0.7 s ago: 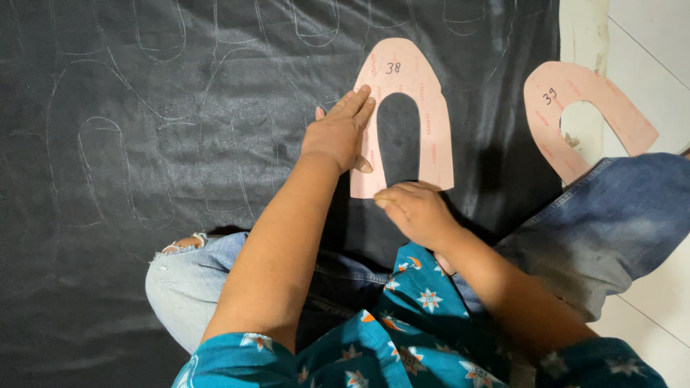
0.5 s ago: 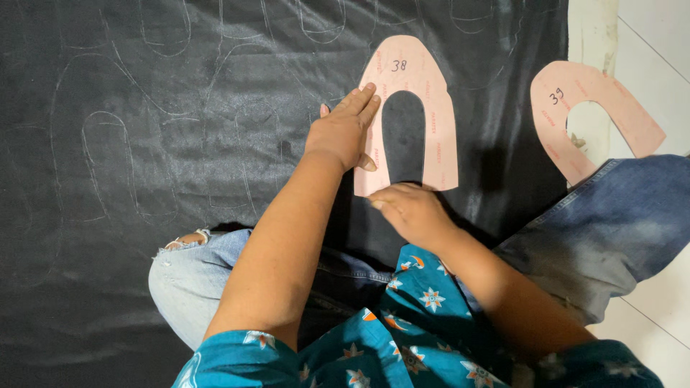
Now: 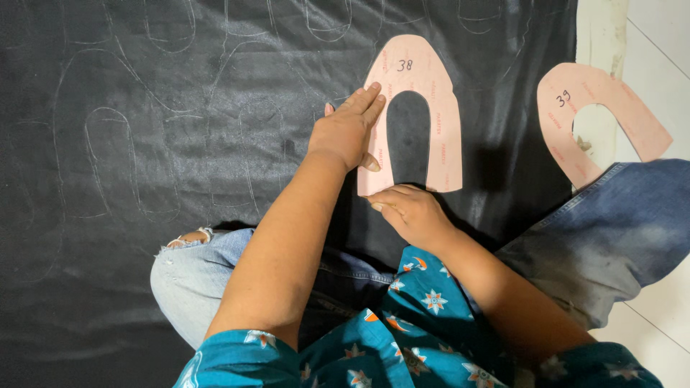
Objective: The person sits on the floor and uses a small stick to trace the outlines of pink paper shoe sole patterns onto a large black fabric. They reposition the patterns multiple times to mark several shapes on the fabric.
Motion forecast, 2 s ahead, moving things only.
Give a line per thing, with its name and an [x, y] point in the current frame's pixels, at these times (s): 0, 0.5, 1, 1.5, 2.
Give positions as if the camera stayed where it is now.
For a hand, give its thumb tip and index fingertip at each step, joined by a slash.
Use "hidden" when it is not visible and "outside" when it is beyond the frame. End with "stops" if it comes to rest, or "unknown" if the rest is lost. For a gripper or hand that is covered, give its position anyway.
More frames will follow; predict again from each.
small thin tracing stick: [369, 197] [392, 195] [407, 194] hidden hidden
left hand: [368, 174]/[385, 95] [370, 174]/[384, 97] [371, 172]/[384, 95] [370, 168]/[370, 128] [144, 181]/[94, 165]
right hand: [381, 206]/[371, 199] [400, 203]/[396, 198] [407, 195]/[405, 192] [431, 180]/[457, 150] [426, 179]/[456, 142]

